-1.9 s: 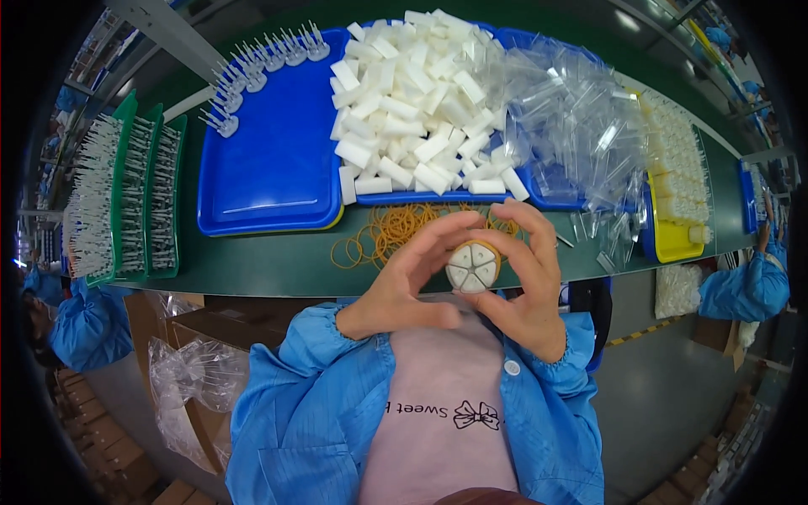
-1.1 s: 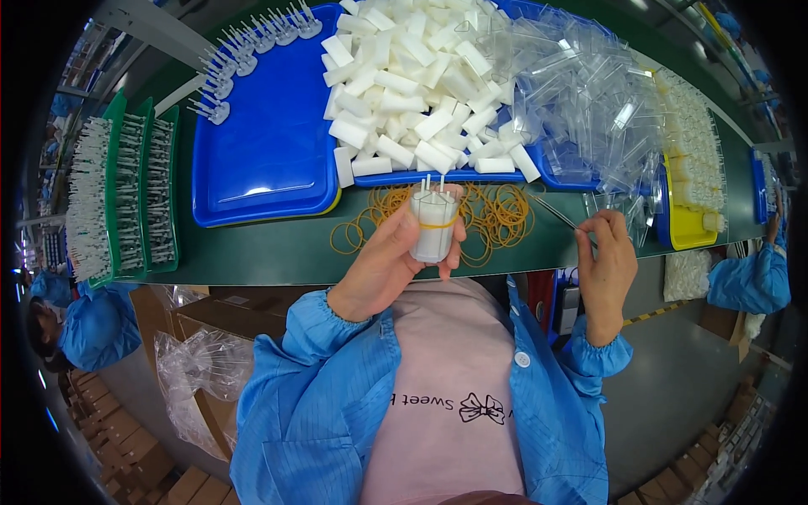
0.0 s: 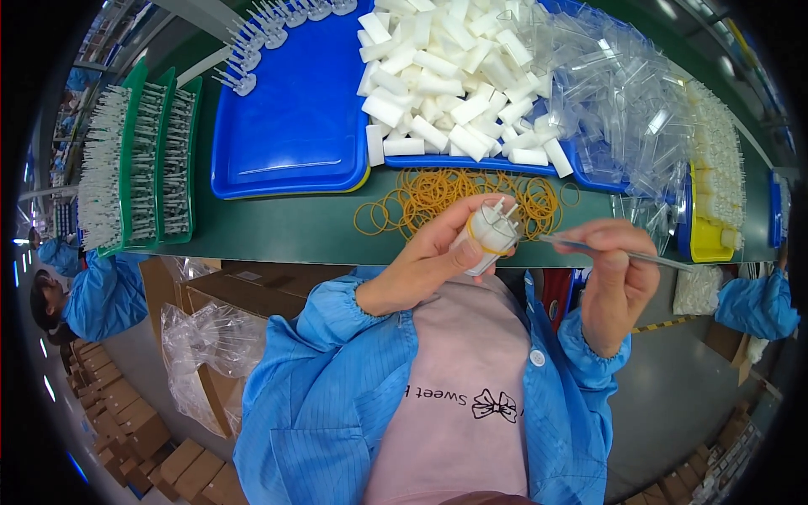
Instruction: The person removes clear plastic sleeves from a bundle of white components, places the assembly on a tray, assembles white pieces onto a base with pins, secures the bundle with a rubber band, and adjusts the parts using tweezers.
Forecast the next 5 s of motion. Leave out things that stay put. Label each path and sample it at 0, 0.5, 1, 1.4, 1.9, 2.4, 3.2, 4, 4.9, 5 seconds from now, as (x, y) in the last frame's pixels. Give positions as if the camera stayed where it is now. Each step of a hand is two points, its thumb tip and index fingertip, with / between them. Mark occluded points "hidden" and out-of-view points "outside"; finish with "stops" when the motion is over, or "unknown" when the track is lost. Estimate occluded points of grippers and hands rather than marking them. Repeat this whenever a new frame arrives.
white bundle with rubber band: (487, 237) (482, 237) (487, 242) (485, 244) (477, 243) (484, 244) (485, 256) (486, 260) (470, 249) (468, 245)
metal tweezers: (612, 251) (588, 216) (592, 210) (587, 208) (606, 207) (591, 202) (598, 205) (595, 211) (593, 223) (589, 228)
left hand: (482, 243)/(506, 202) (495, 260)/(502, 199) (476, 220)/(515, 213) (478, 232)/(509, 213) (463, 193)/(512, 215) (467, 200)/(513, 212) (473, 214)/(514, 224) (476, 211)/(522, 246) (457, 198)/(501, 231) (460, 197)/(502, 231)
right hand: (610, 250)/(596, 240) (562, 225)/(542, 223) (587, 214)/(564, 211) (562, 217)/(544, 218) (591, 213)/(568, 205) (576, 205)/(555, 207) (573, 211)/(552, 209) (546, 225)/(531, 223) (535, 234)/(528, 231) (530, 232)/(525, 228)

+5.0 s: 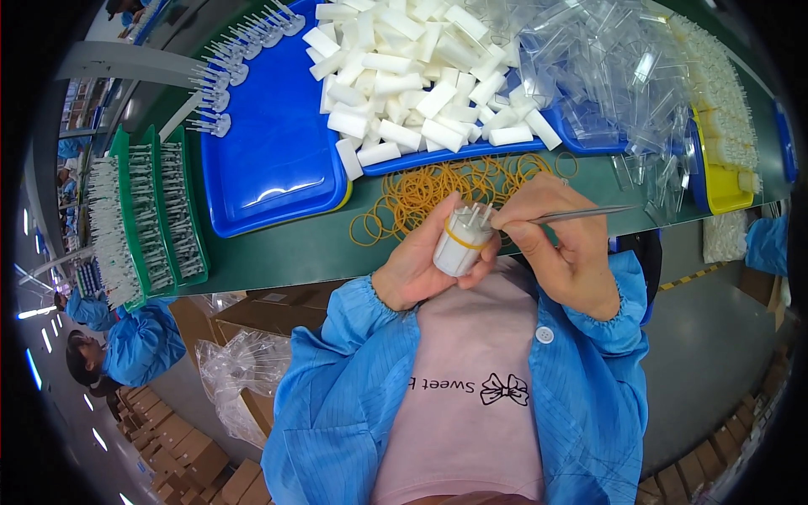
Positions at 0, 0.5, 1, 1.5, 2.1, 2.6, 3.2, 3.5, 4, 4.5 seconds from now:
white bundle with rubber band: (462, 241) (476, 247) (475, 244) (476, 243) (472, 247) (472, 252) (472, 247) (460, 239) (465, 229) (478, 229)
metal tweezers: (564, 216) (551, 190) (541, 186) (550, 191) (590, 190) (545, 183) (547, 178) (600, 177) (585, 193) (584, 201)
left hand: (445, 192)/(495, 220) (448, 192)/(504, 228) (450, 192)/(502, 222) (446, 189)/(500, 223) (437, 190)/(502, 216) (446, 202)/(506, 221) (453, 209)/(496, 212) (431, 183)/(492, 207) (432, 183)/(496, 196) (444, 192)/(503, 194)
right hand: (513, 223)/(507, 219) (533, 200)/(519, 203) (521, 197)/(511, 204) (529, 203)/(518, 210) (566, 195)/(546, 193) (526, 194)/(516, 200) (528, 190)/(517, 194) (578, 177)/(565, 166) (598, 200)/(594, 179) (483, 268)/(486, 192)

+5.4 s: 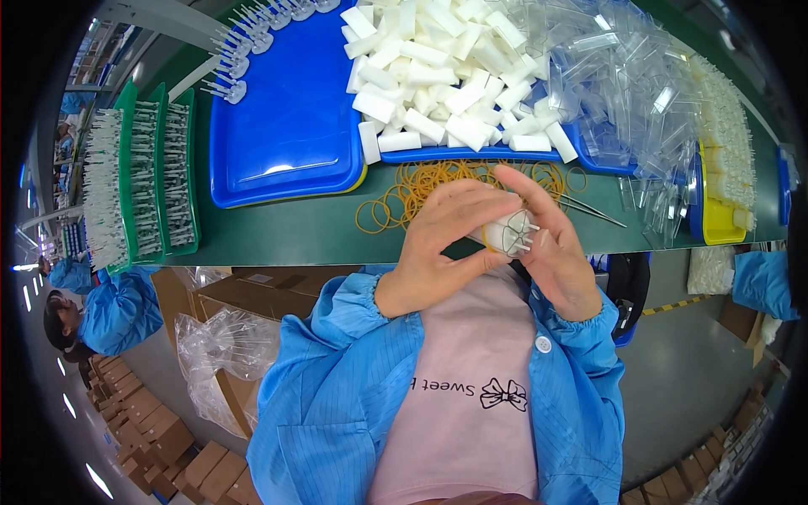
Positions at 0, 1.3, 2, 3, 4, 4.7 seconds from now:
white bundle with rubber band: (505, 232) (509, 240) (514, 226) (512, 219) (749, 229) (747, 224)
left hand: (501, 266)/(508, 186) (498, 310)/(489, 162) (501, 273)/(487, 153) (510, 236)/(492, 156) (470, 202)/(491, 176) (489, 186)/(503, 180)
right hand: (546, 236)/(508, 170) (520, 287)/(550, 187) (519, 268)/(545, 176) (512, 268)/(538, 176) (742, 222)/(755, 231) (736, 222)/(748, 227)

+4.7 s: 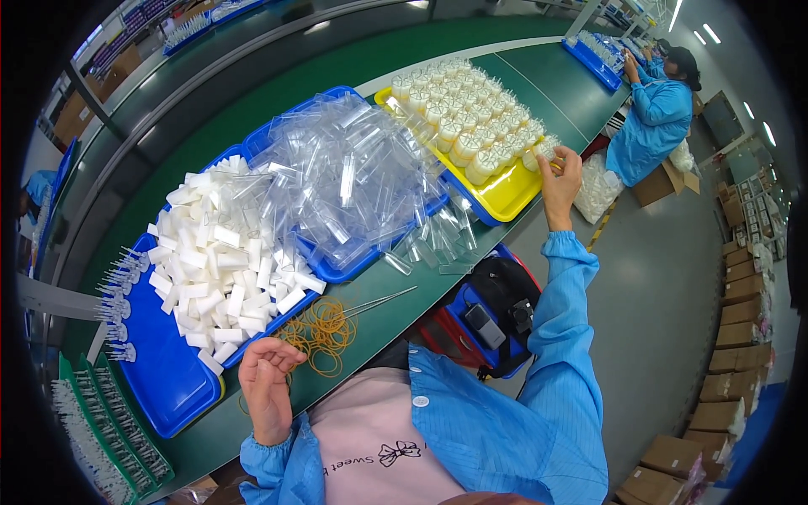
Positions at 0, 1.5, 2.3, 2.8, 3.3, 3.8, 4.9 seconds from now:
white bundle with rubber band: (547, 150) (542, 150) (519, 160) stops
round base with pins: (131, 266) (131, 266) (131, 266) (131, 266) (120, 264) (230, 404) (292, 411)
white wedge piece: (309, 282) (309, 282) (309, 282) (314, 285) (302, 329) (302, 338) (306, 353)
left hand: (261, 360)/(278, 344) (225, 378)/(240, 358) (144, 319)/(139, 303) (138, 290)/(128, 277) (131, 264)/(121, 255) (234, 414)/(216, 396) (288, 426)/(289, 418)
right hand: (540, 158)/(555, 148) (538, 154)/(548, 139) (338, 302)/(334, 298) (320, 287)/(319, 277) (310, 336)/(300, 324) (306, 331)/(297, 308) (312, 344)/(307, 337)

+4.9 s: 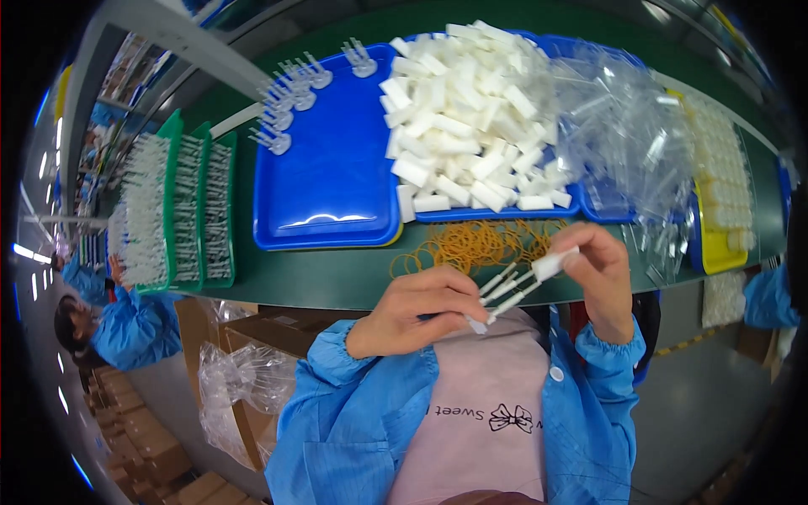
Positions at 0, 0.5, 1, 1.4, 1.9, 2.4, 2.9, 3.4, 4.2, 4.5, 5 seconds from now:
round base with pins: (490, 309) (497, 306) (492, 296) (472, 283) (480, 281) (508, 289) (506, 304) (512, 309) (486, 275) (487, 273) (493, 283)
white wedge piece: (554, 264) (569, 257) (508, 304) (485, 277) (493, 276) (519, 284) (520, 302) (531, 308) hidden hidden hidden
white wedge piece: (535, 202) (535, 202) (535, 202) (536, 201) (546, 218) (532, 241) (538, 267) (529, 298) (500, 267) (500, 265) (511, 275)
white wedge piece: hidden hidden hidden hidden hidden hidden (538, 189) (538, 189) (527, 194) (528, 197) (530, 234)
left hand: (463, 321)/(481, 315) (467, 321)/(483, 311) (475, 314)/(487, 288) (455, 302)/(457, 279) (461, 297)/(469, 281) (477, 311)/(501, 296) (485, 323)/(498, 297) (490, 325)/(506, 301) (478, 289)/(480, 262) (475, 291)/(480, 269) (478, 297)/(492, 283)
right hand: (565, 260)/(559, 250) (578, 252)/(569, 245) (520, 300)/(516, 292) (530, 260)/(527, 226) (547, 224)/(548, 198) (550, 227)/(541, 215) (559, 250)/(560, 244) (546, 283)/(554, 277) (533, 200)/(541, 183) (537, 202)/(542, 188) (545, 218)/(539, 215)

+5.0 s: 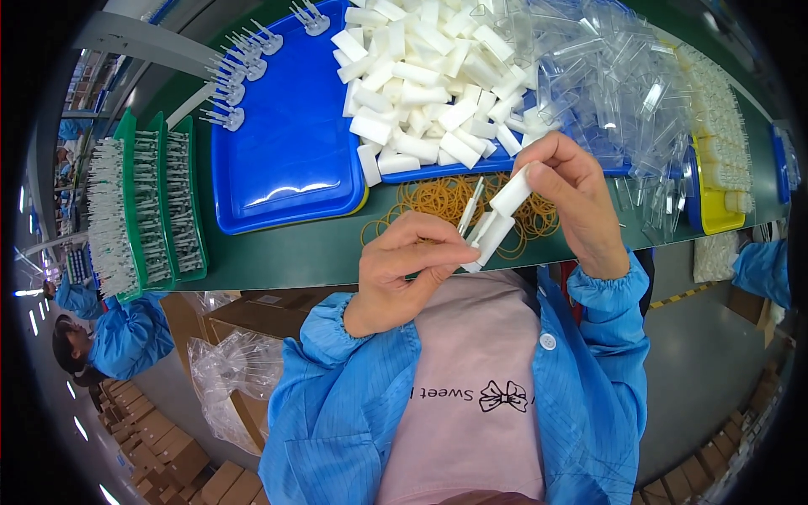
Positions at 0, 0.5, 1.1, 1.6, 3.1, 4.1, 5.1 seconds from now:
round base with pins: (472, 251) (468, 262) (435, 232) (456, 256) (453, 263) (460, 265) (388, 203)
white wedge piece: (513, 192) (481, 250) (440, 211) hidden hidden hidden hidden
white wedge piece: hidden hidden (460, 152) (492, 193) hidden hidden hidden
white wedge piece: hidden hidden hidden hidden (489, 183) (472, 251) hidden
left hand: (457, 265)/(471, 249) (454, 268)/(449, 226) (421, 243)/(420, 223) (438, 271)/(452, 258) (436, 289)/(452, 276) (441, 292)/(442, 261) (364, 207)/(373, 165)
right hand: (529, 172)/(522, 169) (499, 238)/(497, 226) (476, 160)/(483, 145) (505, 163)/(493, 164) (507, 163)/(489, 170) (487, 247)/(492, 237) (609, 191)/(614, 171)

